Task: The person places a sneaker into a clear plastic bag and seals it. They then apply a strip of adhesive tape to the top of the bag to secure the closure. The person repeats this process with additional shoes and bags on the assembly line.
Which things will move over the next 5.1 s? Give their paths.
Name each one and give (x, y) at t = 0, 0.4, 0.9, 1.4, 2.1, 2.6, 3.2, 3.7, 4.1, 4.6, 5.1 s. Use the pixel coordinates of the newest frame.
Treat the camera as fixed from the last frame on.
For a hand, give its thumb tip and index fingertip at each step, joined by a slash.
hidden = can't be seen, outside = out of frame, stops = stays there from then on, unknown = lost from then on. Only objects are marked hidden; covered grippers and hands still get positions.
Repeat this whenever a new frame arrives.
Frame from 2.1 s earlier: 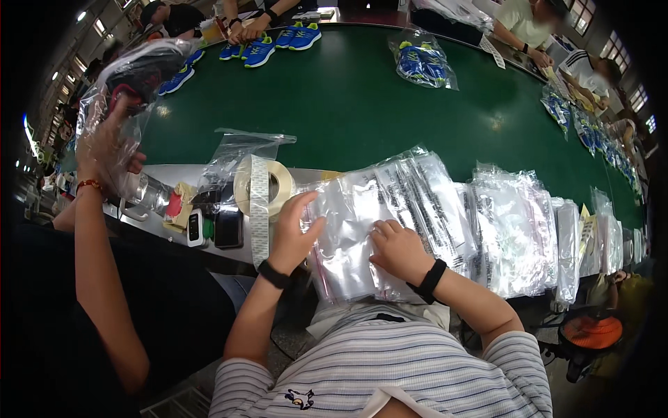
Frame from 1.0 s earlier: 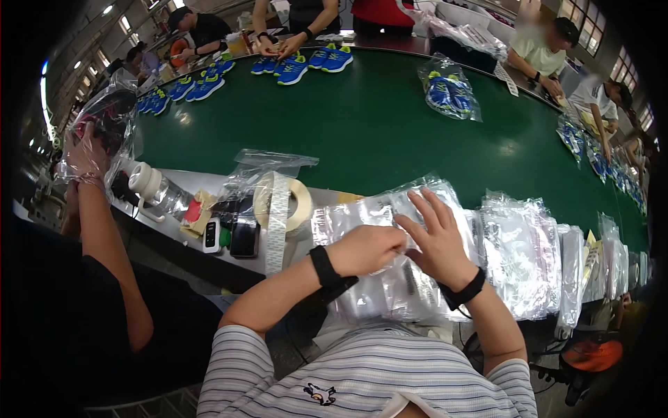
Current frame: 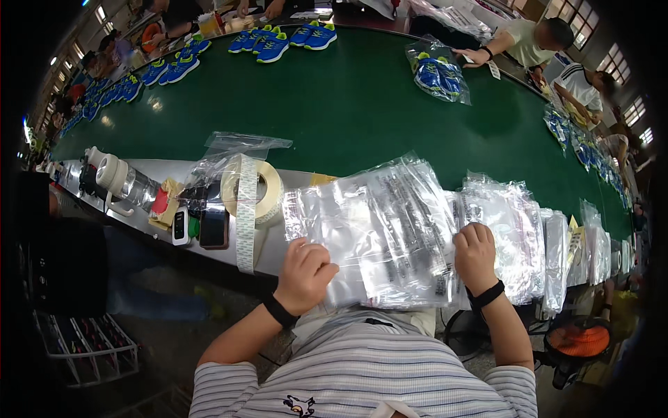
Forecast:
clear plastic bag: (384, 238) (367, 240) (345, 231) (345, 231) (345, 231) (345, 231) (345, 231) (345, 231) (355, 225) stops
roll of adhesive labels: (252, 192) (252, 192) (252, 192) (256, 187) (237, 192) (243, 190) (246, 189) stops
small white sticker: hidden hidden hidden hidden hidden hidden hidden (298, 267) (320, 238) (349, 226) (358, 227)
left hand: (328, 267)/(333, 267) (321, 285)/(323, 283) (270, 289)/(258, 271) (254, 271)/(237, 259) (285, 270)/(285, 268) (284, 271)/(286, 262) (288, 274)/(288, 263) (297, 273)/(298, 269) (312, 238)/(322, 235) (345, 226)/(365, 228) (339, 205)/(370, 219)
right hand: (461, 246)/(460, 246) (451, 251)/(450, 254) (443, 255)/(441, 243) (356, 277)/(350, 271) (287, 269)/(285, 260) (297, 250)/(296, 250) (294, 257)/(293, 255) (304, 266)/(311, 269) (342, 240)/(351, 234) (368, 237)/(368, 236) (359, 288)/(367, 229)

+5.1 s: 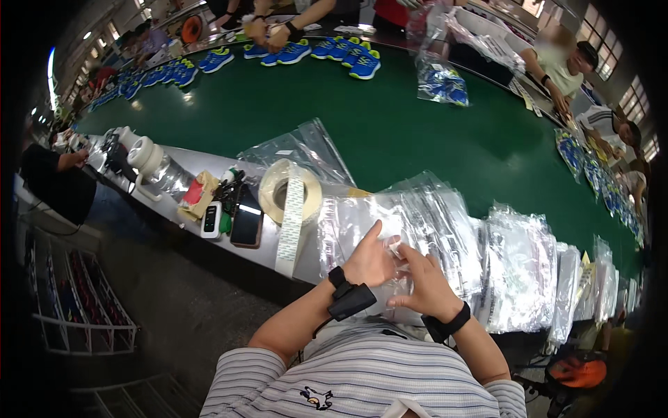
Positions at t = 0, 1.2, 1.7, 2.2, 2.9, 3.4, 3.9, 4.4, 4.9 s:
clear plastic bag: (399, 242) (276, 140) (293, 148) (298, 142) (262, 124) (102, 125) (192, 281) stops
clear plastic bag with white sticker: (301, 154) (301, 154) (301, 154) (331, 150) (299, 131) (129, 124) hidden hidden hidden
stack of clear plastic bags: (405, 246) (405, 246) (405, 246) (405, 246) (405, 246) (405, 246) (405, 246) (405, 246) (392, 246)
left hand: (377, 221)/(404, 238) (263, 168)/(249, 167) (286, 190)/(287, 150) (274, 149)/(283, 142) (287, 163)/(285, 161) (219, 147)/(205, 118) (211, 210)/(194, 200) (282, 275)/(292, 285) (350, 286)/(359, 285)
right hand: (388, 302)/(402, 247) (421, 292)/(421, 282) (425, 292)/(425, 279) (394, 290)/(381, 270) (397, 283)/(384, 270) (392, 289)/(385, 272) (385, 308)/(371, 274) (383, 311)/(369, 276) (379, 295)/(374, 272)

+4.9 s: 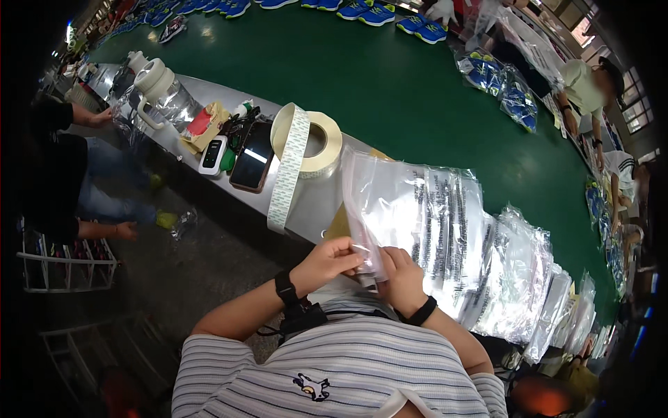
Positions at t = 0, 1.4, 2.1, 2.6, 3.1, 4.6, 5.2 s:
stack of clear plastic bags: (409, 225) (145, 55) (183, 122) (183, 122) (183, 122) (189, 104) (184, 120)
left hand: (357, 258)/(366, 258) (165, 71)/(169, 50) (248, 127)/(243, 125) (293, 234)/(286, 228) (302, 235)/(302, 230) (187, 108)/(185, 111) (188, 112)/(186, 107)
right hand: (381, 272)/(383, 247) (471, 269)/(460, 266) (451, 257)/(443, 259) (407, 304)/(405, 295) (391, 306)/(390, 299) (380, 230)/(381, 237) (383, 229)/(383, 234)

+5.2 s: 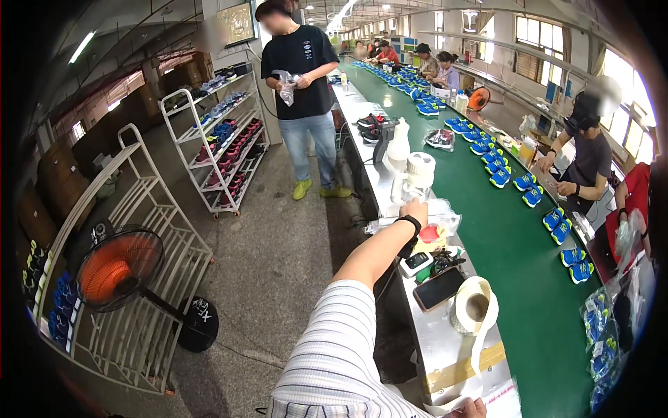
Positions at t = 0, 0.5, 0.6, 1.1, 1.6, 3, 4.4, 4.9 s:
clear plastic bag with red print: hidden hidden hidden hidden hidden hidden (496, 346) (506, 400)
left hand: (421, 215)/(421, 209) (419, 206)/(419, 205) (420, 207)/(419, 205) (422, 223)/(418, 220) (430, 229)/(426, 223) (423, 216)/(419, 215) (509, 317)/(516, 333) (500, 339)/(494, 358)
right hand: (468, 400)/(463, 404) (467, 401)/(460, 408) (465, 401)/(458, 408) (467, 399)/(460, 407) (476, 389)/(468, 391) (465, 391)/(461, 390) (514, 370)/(500, 354) (513, 412)/(521, 399)

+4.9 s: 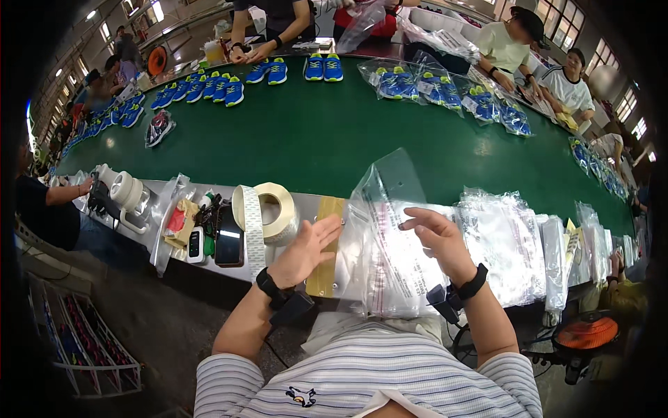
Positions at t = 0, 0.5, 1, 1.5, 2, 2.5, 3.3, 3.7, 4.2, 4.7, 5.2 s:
roll of adhesive labels: (266, 212) (266, 212) (266, 212) (266, 212) (266, 212) (266, 212) (245, 209) (247, 209) (251, 206) (265, 197) (266, 196)
clear plastic bag with red print: (391, 235) (446, 245) (451, 245) (413, 188) (422, 246) (394, 243) (375, 238) stops
left hand: (303, 219)/(337, 219) (379, 246)/(376, 221) (378, 218)/(381, 219) (342, 158)/(332, 156) (357, 280)/(355, 276) (279, 295)/(273, 291) (307, 227)/(311, 231) (306, 245)/(294, 228) (268, 229)/(268, 206) (309, 283)/(308, 269) (319, 285)/(313, 274)
right hand: (417, 229)/(407, 212) (472, 221)/(454, 224) (512, 219)/(503, 224) (505, 195)/(504, 189) (483, 233)/(477, 223) (406, 261)/(410, 231) (315, 239)/(314, 244) (325, 245)/(324, 245) (350, 254)/(350, 257) (334, 303)/(330, 294) (319, 287)/(322, 282)

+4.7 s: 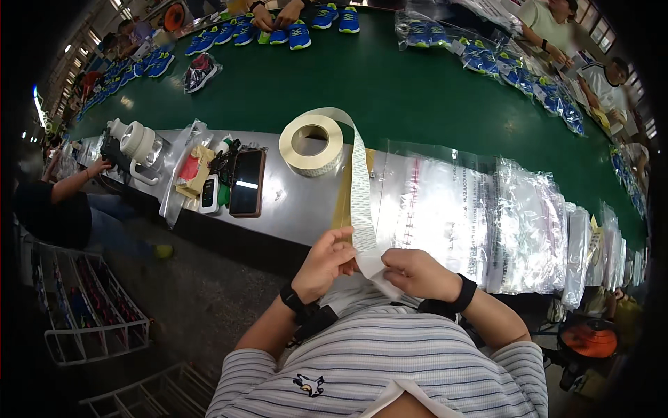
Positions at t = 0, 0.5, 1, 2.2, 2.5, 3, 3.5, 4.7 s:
clear plastic bag with red print: (438, 209) (438, 209) (438, 209) (445, 207) (431, 204) (395, 185) (223, 93) (163, 119)
small white sticker: hidden (361, 256) (321, 207) hidden hidden hidden hidden hidden
left hand: (355, 249)/(352, 233) (368, 254)/(362, 240) (319, 208)/(325, 204) (413, 198)/(421, 203) (388, 184)/(410, 198) (366, 196)/(385, 207) (208, 110)/(218, 106) (183, 126)/(165, 134)
right hand: (383, 276)/(378, 265) (369, 256)/(372, 251) (374, 262)/(378, 262) (421, 222)/(427, 208) (407, 264)/(410, 215) (428, 228)/(416, 214) (423, 237)/(420, 208) (412, 232)/(410, 219)

